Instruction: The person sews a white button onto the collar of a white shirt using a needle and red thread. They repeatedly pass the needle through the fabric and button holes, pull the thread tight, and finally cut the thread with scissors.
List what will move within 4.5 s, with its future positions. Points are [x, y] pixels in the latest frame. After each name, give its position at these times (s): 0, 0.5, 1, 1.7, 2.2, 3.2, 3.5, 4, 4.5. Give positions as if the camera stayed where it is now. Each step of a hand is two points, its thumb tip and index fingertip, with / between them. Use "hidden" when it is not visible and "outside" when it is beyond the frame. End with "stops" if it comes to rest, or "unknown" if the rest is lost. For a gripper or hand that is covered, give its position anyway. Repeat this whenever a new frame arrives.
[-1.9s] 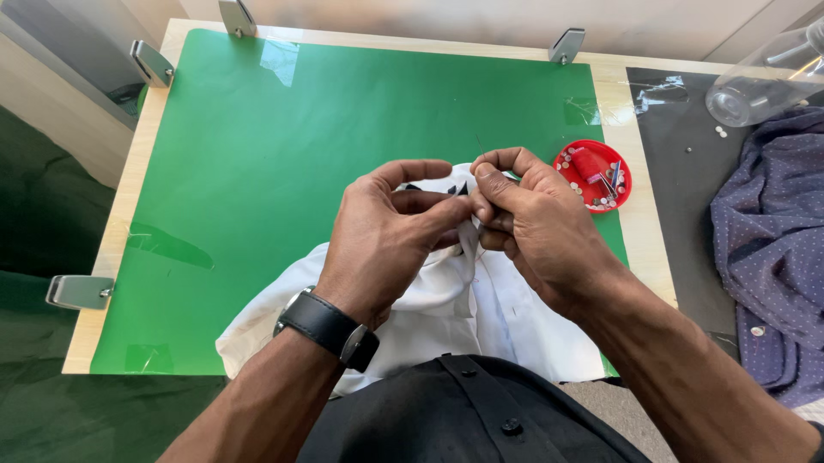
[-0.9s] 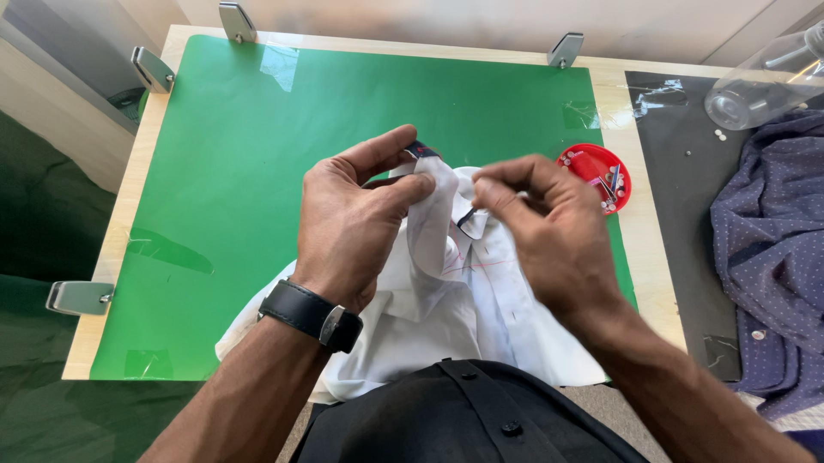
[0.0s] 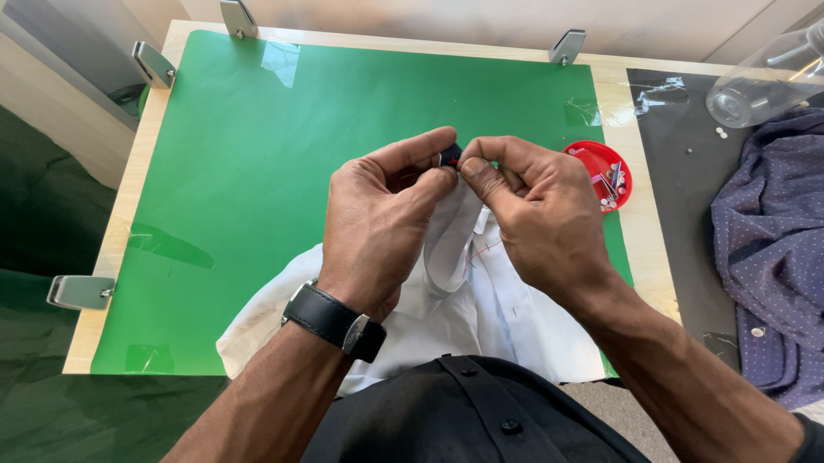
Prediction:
sewing needle with red thread: [458, 165] [484, 125] [476, 156] [473, 160] [470, 163] [463, 163] [457, 155] [466, 165] [475, 174]
left hand: [449, 172]/[450, 131] [440, 171]/[435, 132] [454, 177]/[447, 135] [453, 180]/[452, 135] [453, 181]/[452, 136] [460, 177]/[454, 139] [464, 177]/[462, 133] [459, 205]/[458, 149] [459, 213]/[475, 162]
right hand: [467, 164]/[457, 177] [517, 154]/[497, 139] [493, 166]/[489, 167] [489, 168]/[483, 162] [486, 170]/[482, 162] [492, 175]/[487, 143] [474, 181]/[467, 162] [469, 194]/[465, 179] [484, 151]/[468, 158]

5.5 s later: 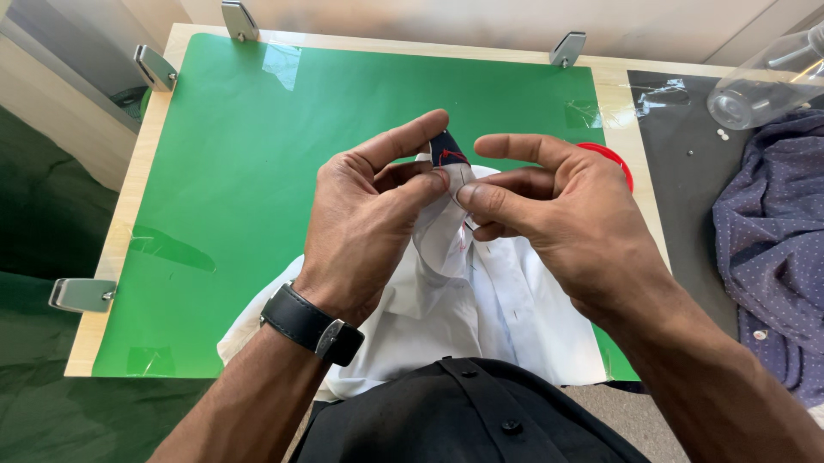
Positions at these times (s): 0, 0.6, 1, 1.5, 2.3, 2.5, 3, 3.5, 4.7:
sewing needle with red thread: [460, 174] [463, 181] [462, 184] [464, 181] [562, 113] [504, 201] [470, 175] [450, 178] [508, 241]
left hand: [444, 180]/[443, 117] [451, 197]/[449, 137] [448, 201]/[443, 143] [443, 205]/[439, 143] [416, 198]/[409, 142] [405, 191]/[396, 134] [414, 185]/[404, 127] [416, 182]/[406, 119] [422, 175]/[414, 112]
right hand: [471, 197]/[474, 154] [473, 203]/[482, 161] [472, 203]/[478, 163] [477, 192]/[474, 166] [595, 111]/[575, 120] [516, 207]/[505, 214] [492, 189]/[483, 189] [463, 190]/[456, 193] [516, 240]/[523, 246]

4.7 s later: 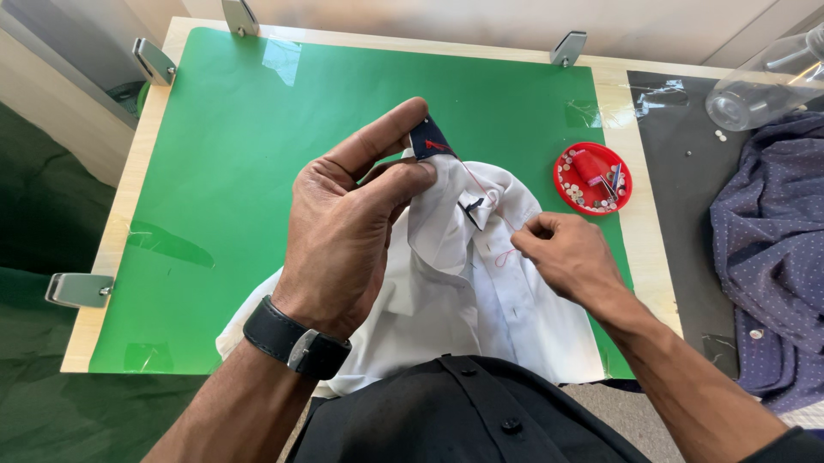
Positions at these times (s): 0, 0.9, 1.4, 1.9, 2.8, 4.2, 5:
sewing needle with red thread: [511, 239] [468, 163] [488, 170] [505, 168] [461, 170] [460, 171] [472, 184]
left hand: [428, 172]/[420, 108] [445, 186]/[441, 119] [449, 184]/[445, 115] [444, 188]/[443, 123] [445, 172]/[444, 136] [444, 167]/[443, 143] [465, 164]/[455, 141]
right hand: [519, 239]/[526, 245] [474, 169]/[478, 178] [493, 161]/[496, 180] [516, 160]/[499, 146] [481, 175]/[466, 175] [465, 181]/[464, 173] [483, 182]/[459, 189]

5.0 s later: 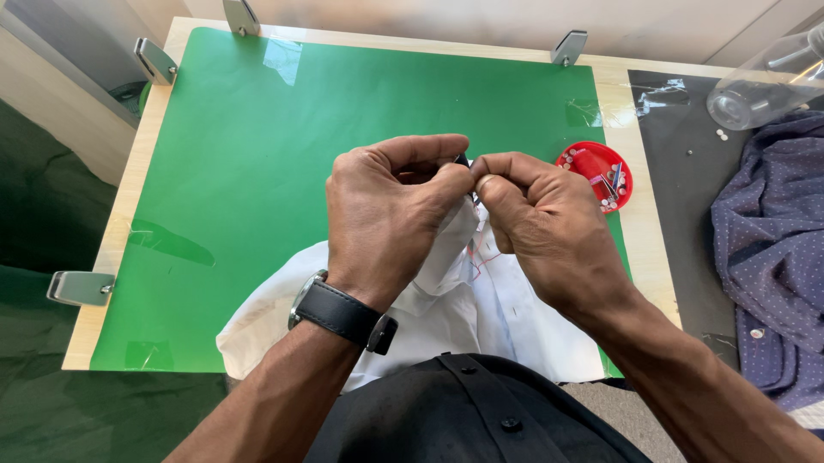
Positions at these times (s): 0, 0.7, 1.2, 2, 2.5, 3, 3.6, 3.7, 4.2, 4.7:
left hand: [466, 163]/[456, 141] [453, 168]/[446, 138] [444, 160]/[436, 135] [445, 167]/[451, 147] [454, 175]/[445, 144] [448, 175]/[443, 142] [447, 173]/[445, 140] [448, 174]/[444, 139] [450, 170]/[447, 136] [453, 170]/[443, 128]
right hand: [484, 181]/[459, 188] [522, 175]/[511, 151] [484, 182]/[474, 173] [495, 181]/[481, 153] [482, 182]/[466, 175] [482, 184]/[474, 173] [484, 185]/[474, 175] [481, 184]/[471, 174] [482, 184]/[470, 172] [482, 185]/[481, 159]

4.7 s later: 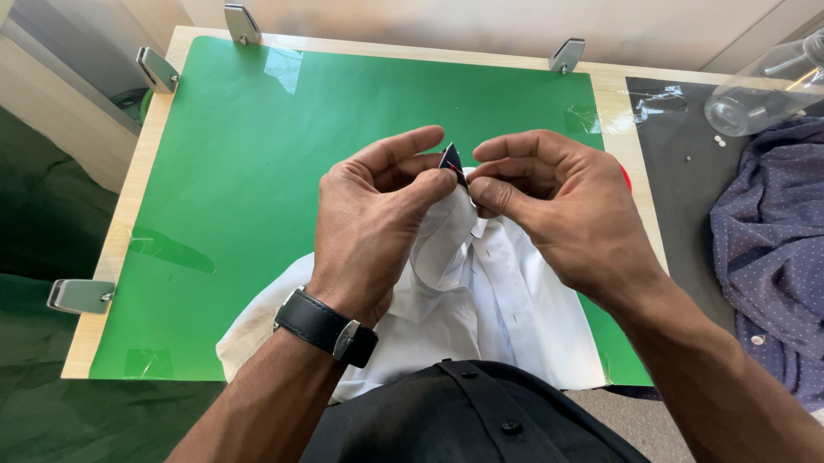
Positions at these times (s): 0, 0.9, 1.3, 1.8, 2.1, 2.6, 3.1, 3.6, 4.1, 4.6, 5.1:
sewing needle with red thread: [466, 184] [451, 173] [479, 131] [525, 75] [575, 87] [632, 66] [461, 188] [483, 146] [469, 184] [489, 211] [558, 189]
left hand: [449, 175]/[439, 134] [463, 187]/[387, 114] [445, 196]/[403, 129] [459, 202]/[426, 143] [445, 198]/[417, 143] [422, 195]/[404, 152] [431, 186]/[414, 145] [441, 199]/[438, 161] [429, 194]/[417, 149] [411, 177]/[393, 130] [398, 166]/[382, 130]
right hand: [479, 189]/[477, 164] [464, 180]/[459, 174] [501, 115]/[479, 125] [552, 69]/[533, 73] [643, 50]/[621, 45] outside/[726, 9] [472, 191]/[467, 163] [499, 127]/[490, 149] [480, 177]/[475, 189] [497, 208]/[495, 224] [590, 165]/[566, 157]

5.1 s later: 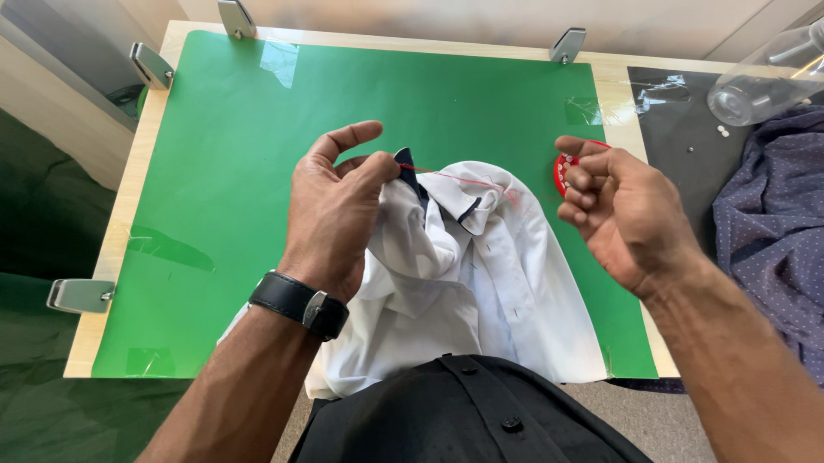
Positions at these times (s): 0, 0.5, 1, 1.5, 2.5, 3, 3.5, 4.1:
sewing needle with red thread: [556, 184] [706, 29] [505, 189] [447, 186] [523, 120] [481, 166] [446, 191] [543, 157]
left hand: [393, 163]/[377, 126] [404, 198]/[416, 176] [412, 184]/[407, 145] [422, 184]/[423, 140] [430, 206]/[456, 191] [427, 205]/[425, 160] [423, 188]/[408, 146] [403, 179]/[383, 141]
right hand: [588, 160]/[564, 152] outside [521, 184]/[498, 156] [470, 176]/[446, 191] [558, 96]/[536, 109] [498, 157]/[482, 174] [461, 198]/[446, 202] [563, 160]/[564, 173]

